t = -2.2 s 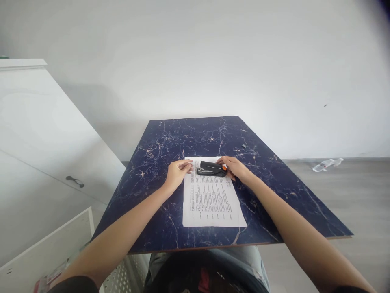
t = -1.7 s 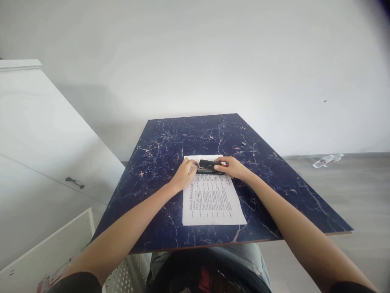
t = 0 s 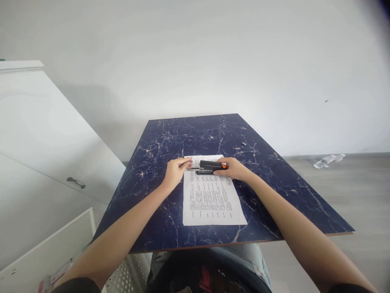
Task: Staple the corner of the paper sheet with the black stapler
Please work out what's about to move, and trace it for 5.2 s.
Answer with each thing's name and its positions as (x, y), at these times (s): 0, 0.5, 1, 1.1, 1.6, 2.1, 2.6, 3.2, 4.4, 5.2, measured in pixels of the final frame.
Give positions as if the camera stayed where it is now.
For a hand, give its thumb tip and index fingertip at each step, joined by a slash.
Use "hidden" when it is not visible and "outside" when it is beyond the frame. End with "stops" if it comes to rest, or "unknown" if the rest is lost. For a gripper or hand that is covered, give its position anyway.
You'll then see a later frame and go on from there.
left hand: (191, 162)/(194, 159) (191, 164)/(192, 162) (195, 170)/(196, 166) (195, 170)/(196, 167) (194, 170)/(195, 169) (193, 170)/(195, 170) (193, 171)/(194, 170) (194, 171)/(195, 171) (198, 179)/(197, 165) (189, 167)/(190, 159)

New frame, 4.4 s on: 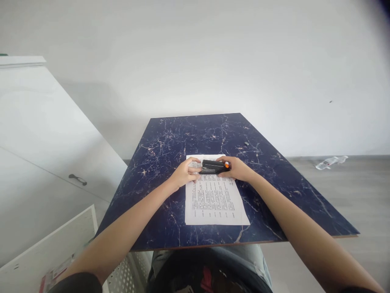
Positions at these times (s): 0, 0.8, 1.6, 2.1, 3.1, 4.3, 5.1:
black stapler with orange button: (214, 167) (213, 166) (232, 156) (230, 156) (232, 159) (232, 158) (235, 158)
printed white paper sheet: (214, 190) (212, 189) (194, 179) (199, 192) (199, 193) stops
left hand: (201, 178)/(200, 165) (191, 167)/(192, 158) (182, 161)/(184, 154) (185, 166)/(187, 161) (188, 165)/(189, 162) stops
right hand: (221, 176)/(217, 164) (218, 171)/(217, 165) (236, 159)/(237, 156) (230, 158)/(227, 150) (231, 160)/(227, 154) (230, 138)/(228, 146) (224, 144)/(222, 150)

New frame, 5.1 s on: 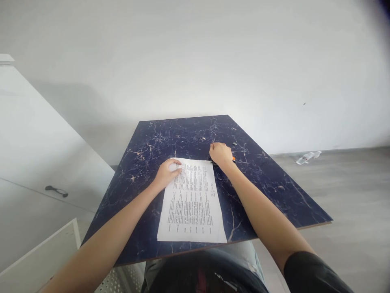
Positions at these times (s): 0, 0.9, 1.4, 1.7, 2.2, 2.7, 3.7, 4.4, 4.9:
black stapler with orange button: (224, 159) (226, 159) (226, 159) (220, 157) (221, 156) (187, 172) (256, 167) (263, 168) (263, 168)
printed white paper sheet: (192, 199) (192, 199) (193, 198) (194, 198) (193, 197) (190, 197) (266, 190) (269, 192) (269, 192)
left hand: (180, 170)/(181, 166) (180, 170)/(181, 166) (180, 170)/(180, 166) (180, 170)/(181, 166) (178, 170)/(180, 166) (171, 168)/(177, 165) (165, 168)/(169, 162) (175, 167)/(176, 170) (185, 178)/(183, 180)
right hand: (213, 146)/(212, 151) (211, 151)/(210, 153) (211, 143)/(211, 149) (214, 160)/(213, 157) (222, 160)/(221, 158) (189, 175)/(191, 173) (256, 175)/(248, 162) (217, 154)/(219, 157) (190, 169)/(193, 172)

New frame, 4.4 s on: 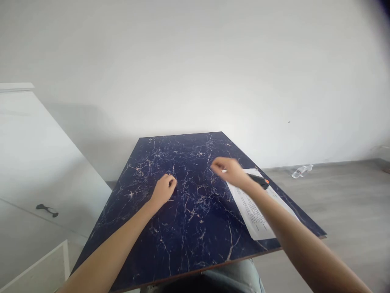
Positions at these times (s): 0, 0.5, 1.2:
left hand: (174, 182)/(176, 185) (184, 192)/(182, 195) (185, 193)/(182, 196)
right hand: (214, 168)/(215, 171) (189, 183)/(192, 186) (189, 184)/(193, 187)

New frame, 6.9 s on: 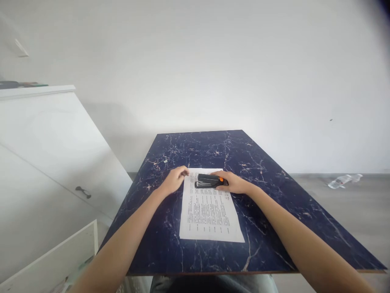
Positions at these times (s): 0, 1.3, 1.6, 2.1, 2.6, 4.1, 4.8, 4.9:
black stapler with orange button: (211, 181) (207, 181) (208, 180) (208, 180) (208, 179) (209, 178) (203, 179) (204, 177)
left hand: (180, 177)/(188, 175) (197, 187)/(197, 175) (196, 187)/(196, 178) (195, 186)/(195, 179) (191, 183)/(192, 181) (181, 164)/(179, 161) (206, 186)/(209, 174) (206, 185)/(208, 173)
right hand: (218, 188)/(210, 177) (219, 177)/(213, 178) (218, 178)/(213, 178) (219, 177)/(214, 174) (211, 184)/(214, 182) (211, 182)/(212, 178) (203, 191)/(196, 186) (205, 186)/(199, 181)

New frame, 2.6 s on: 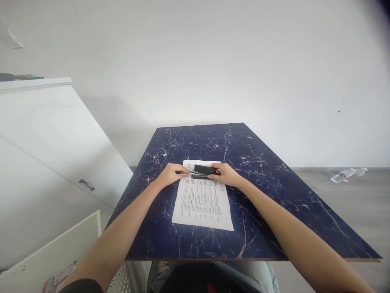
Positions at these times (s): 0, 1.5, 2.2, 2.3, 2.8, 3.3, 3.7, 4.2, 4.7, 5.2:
left hand: (188, 175)/(189, 174) (177, 156)/(176, 154) (202, 177)/(206, 166) (202, 176)/(205, 165) (168, 158)/(167, 152) (167, 160)/(164, 152) (164, 160)/(168, 158) (188, 167)/(191, 165) (189, 173)/(193, 175) (189, 174)/(193, 176)
right hand: (209, 176)/(212, 175) (209, 174)/(210, 170) (198, 182)/(192, 177) (201, 177)/(195, 172) (243, 151)/(244, 151) (240, 151)/(245, 147) (241, 151)/(245, 150) (214, 162)/(212, 161) (204, 174)/(203, 168) (205, 174)/(203, 168)

